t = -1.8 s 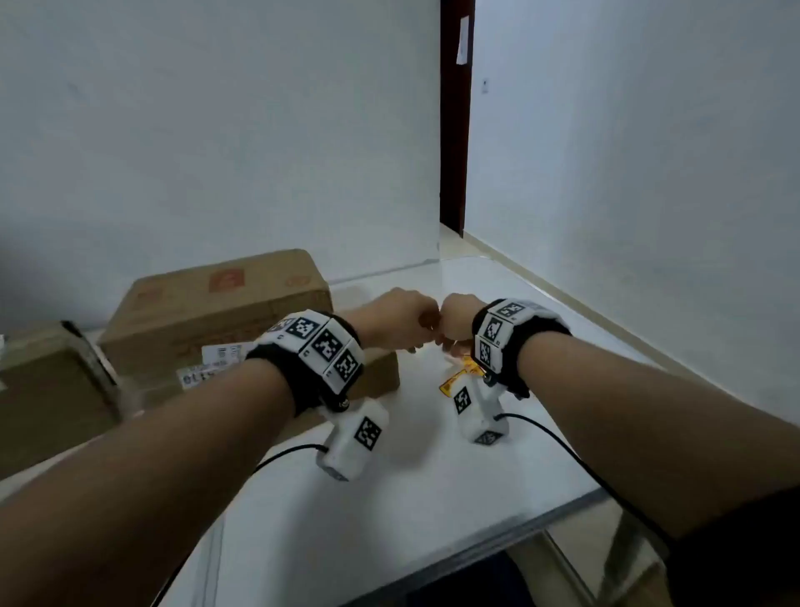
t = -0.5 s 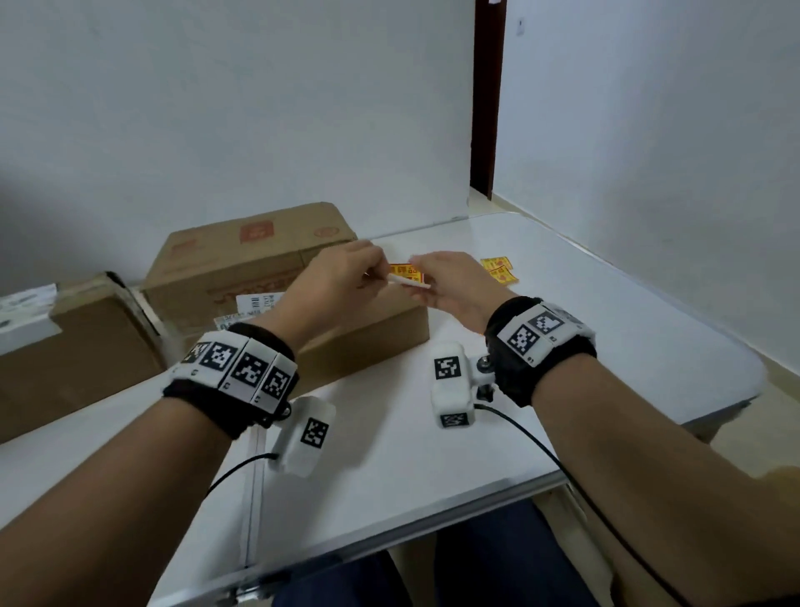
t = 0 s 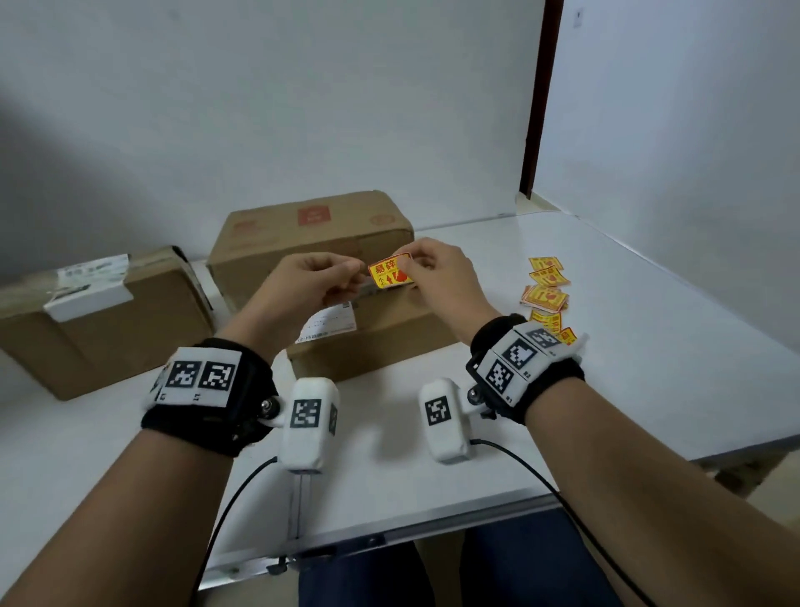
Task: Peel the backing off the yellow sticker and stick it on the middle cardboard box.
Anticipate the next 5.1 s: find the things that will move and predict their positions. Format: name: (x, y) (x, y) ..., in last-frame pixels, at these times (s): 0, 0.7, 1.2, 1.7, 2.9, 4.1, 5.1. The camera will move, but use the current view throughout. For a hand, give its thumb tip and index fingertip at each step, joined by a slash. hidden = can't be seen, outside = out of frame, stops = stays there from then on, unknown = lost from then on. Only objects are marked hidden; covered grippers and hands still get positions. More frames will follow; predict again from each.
yellow and red sticker: (390, 272) (366, 265) (375, 259) (371, 257) (378, 266) (382, 302) (379, 302)
left hand: (355, 266)/(364, 271) (344, 250)/(339, 245) (374, 281)/(382, 266) (367, 277)/(381, 266) (383, 278)/(383, 274) (380, 285)/(379, 294) (379, 277)/(378, 295)
right hand: (400, 257)/(390, 257) (387, 278)/(376, 281) (386, 276)/(378, 278) (390, 274)/(381, 276) (389, 277)/(386, 282) (386, 281)/(384, 292) (380, 279)/(379, 294)

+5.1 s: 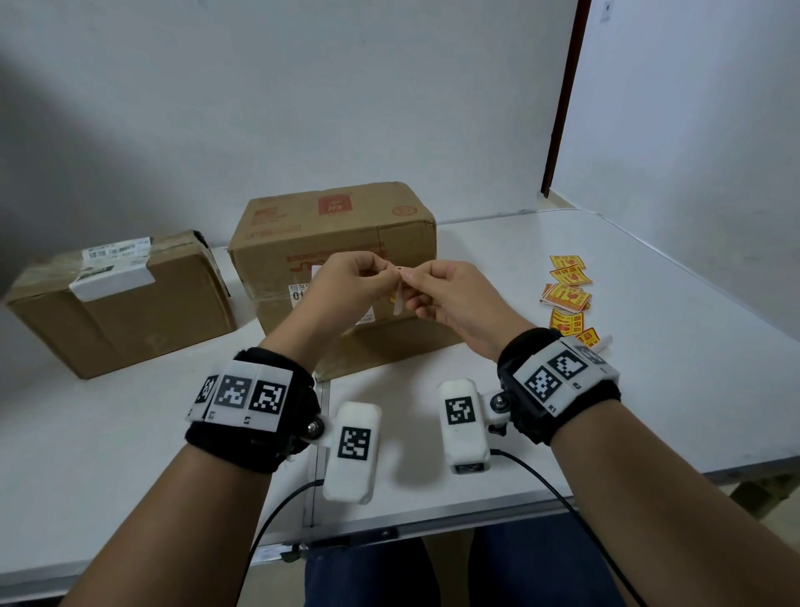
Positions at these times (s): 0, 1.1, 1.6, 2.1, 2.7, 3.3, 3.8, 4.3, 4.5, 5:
yellow and red sticker: (399, 294) (407, 261) (402, 291) (400, 281) (395, 282) (403, 304) (396, 310) (396, 289) (399, 283) (391, 272)
left hand: (400, 269)/(399, 287) (416, 265)/(410, 271) (407, 274)/(408, 276) (394, 286)/(395, 294) (385, 283)/(384, 292) (402, 285)/(408, 289) (402, 291)/(397, 298) (386, 281)/(395, 280) (386, 275)/(388, 278) (378, 259)/(385, 263)
right hand: (401, 270)/(400, 286) (414, 276)/(408, 283) (411, 271)/(403, 286) (413, 279)/(407, 294) (418, 267)/(411, 287) (407, 288)/(407, 293) (404, 290)/(401, 296) (409, 284)/(407, 289) (413, 279)/(411, 286) (410, 249)/(404, 281)

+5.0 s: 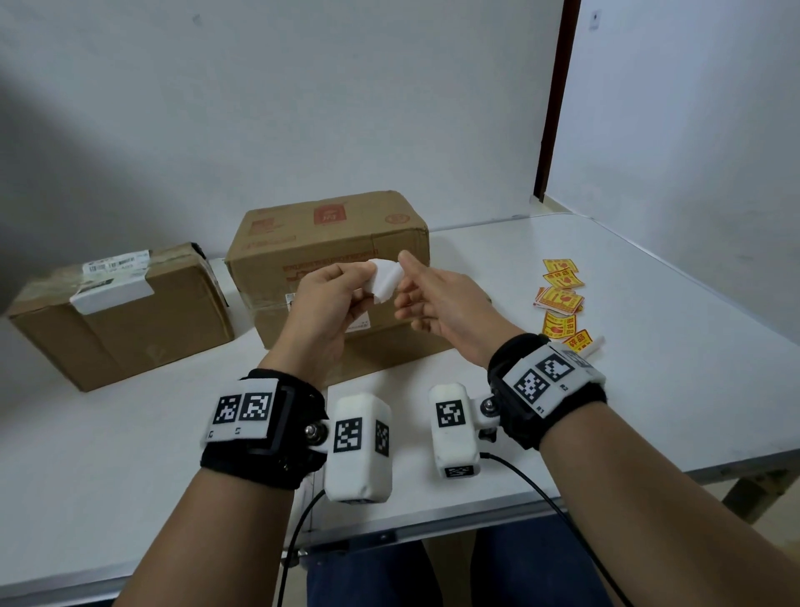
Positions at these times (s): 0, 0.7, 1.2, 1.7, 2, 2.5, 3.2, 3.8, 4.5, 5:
yellow and red sticker: (385, 279) (392, 289) (351, 272) (364, 262) (371, 249) (387, 275) (383, 299) stops
white sticker backing paper: hidden hidden (436, 294) (495, 300) hidden hidden hidden hidden hidden hidden
left hand: (373, 267)/(379, 271) (374, 276)/(381, 279) (341, 266)/(343, 270) (352, 251)/(359, 257) (369, 235)/(366, 238) (381, 276)/(372, 270) (348, 291)/(353, 285) (338, 333)/(347, 315) (373, 320)/(378, 315) (373, 294)/(370, 294)
right hand: (403, 256)/(398, 287) (398, 286)/(414, 292) (447, 293)/(462, 295) (501, 280)/(487, 262) (386, 243)/(382, 255) (393, 267)/(387, 263) (407, 297)/(379, 293) (384, 306)/(385, 281) (396, 298)/(386, 281) (396, 298)/(378, 281)

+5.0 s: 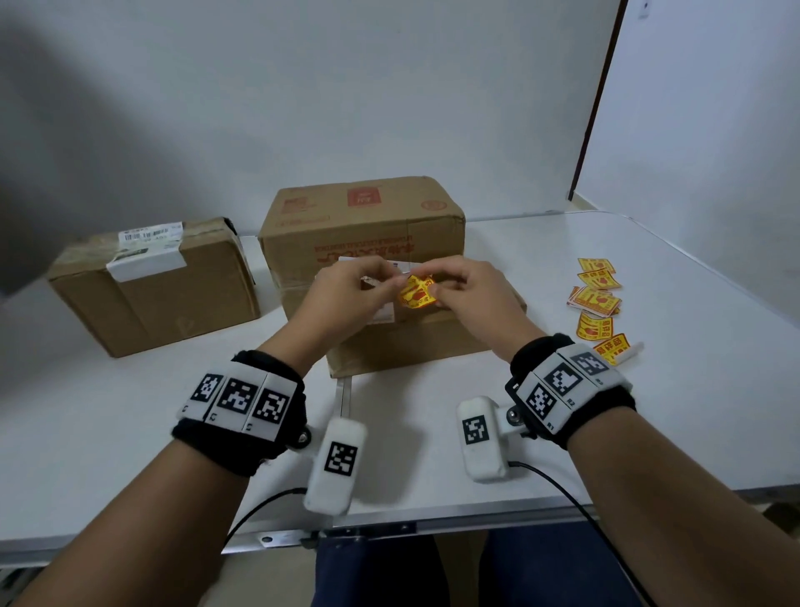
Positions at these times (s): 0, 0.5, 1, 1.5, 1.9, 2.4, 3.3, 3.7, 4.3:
left hand: (407, 281)/(404, 281) (406, 289)/(397, 278) (400, 288)/(388, 282) (373, 301)/(386, 290) (375, 300)/(389, 287) (401, 307)/(410, 303) (403, 313)/(411, 307) (400, 319)/(409, 309) (401, 326)/(408, 313)
right hand: (429, 286)/(412, 268) (418, 288)/(414, 240) (431, 285)/(430, 281) (410, 292)/(404, 276) (410, 296)/(410, 274) (407, 301)/(405, 279) (417, 300)/(409, 285) (419, 303)/(411, 289) (437, 295)/(419, 291)

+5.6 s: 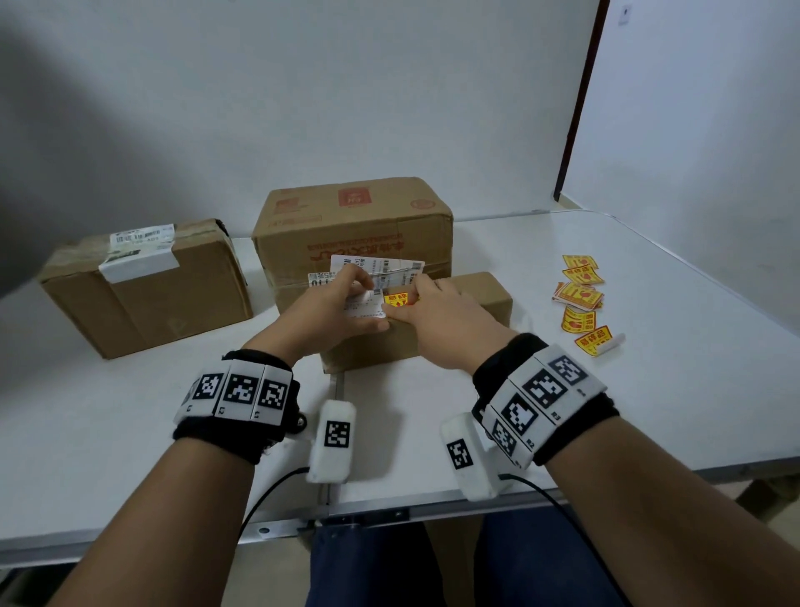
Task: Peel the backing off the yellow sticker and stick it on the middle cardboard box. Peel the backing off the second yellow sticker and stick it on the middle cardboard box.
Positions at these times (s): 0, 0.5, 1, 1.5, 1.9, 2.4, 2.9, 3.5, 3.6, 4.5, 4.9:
yellow and red sticker: (595, 339) (595, 339) (595, 339) (595, 339) (595, 339) (570, 279) (425, 241) (383, 245) (387, 246) (386, 260) (389, 245)
left hand: (389, 325)/(372, 289) (384, 321)/(388, 295) (380, 324)/(397, 308) (422, 256)/(433, 258) (544, 260)/(559, 265) (534, 251)/(543, 244) (422, 225)/(422, 238) (358, 235)/(374, 244) (359, 239)/(375, 245) (371, 246)/(381, 257) (383, 253)/(393, 256)
right hand: (417, 323)/(378, 298) (440, 323)/(402, 301) (456, 331)/(413, 296) (493, 284)/(462, 272) (614, 325)/(619, 320) (578, 290)/(583, 287) (432, 252)/(432, 237) (385, 240)/(383, 230) (388, 240)/(386, 230) (385, 249)/(377, 247) (393, 247)/(389, 239)

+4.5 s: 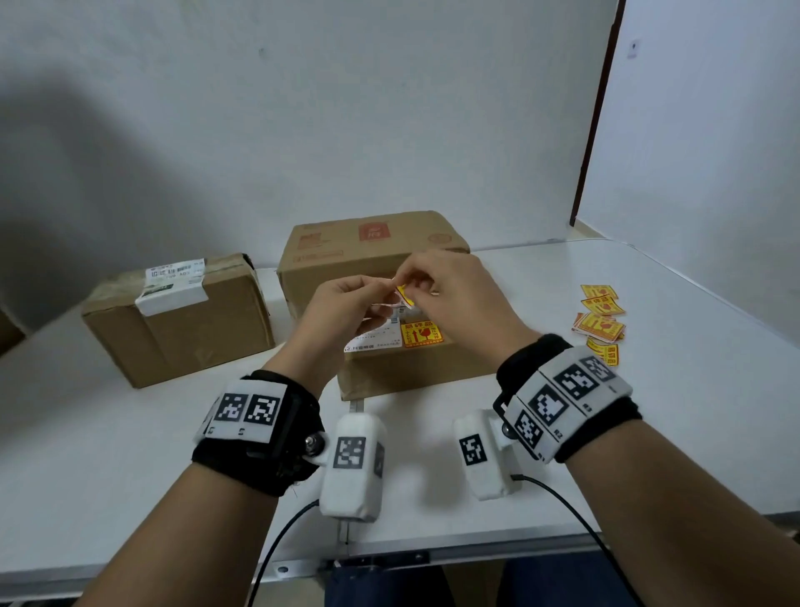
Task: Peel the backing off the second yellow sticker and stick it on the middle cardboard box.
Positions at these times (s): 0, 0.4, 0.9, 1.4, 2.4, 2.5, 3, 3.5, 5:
yellow and red sticker: (405, 295) (408, 281) (407, 285) (410, 280) (412, 304) stops
left hand: (391, 282)/(401, 292) (402, 288)/(412, 291) (404, 288)/(411, 294) (404, 290)/(409, 293) (410, 289)/(414, 294) (411, 290)/(415, 293) (415, 293)/(419, 297) (418, 287)/(420, 291) (416, 296)/(420, 308)
right hand: (405, 285)/(397, 283) (412, 283)/(408, 275) (412, 283)/(407, 281) (413, 283)/(407, 279) (411, 287)/(409, 290) (412, 287)/(408, 293) (417, 290)/(414, 298) (418, 282)/(416, 287) (418, 299)/(415, 307)

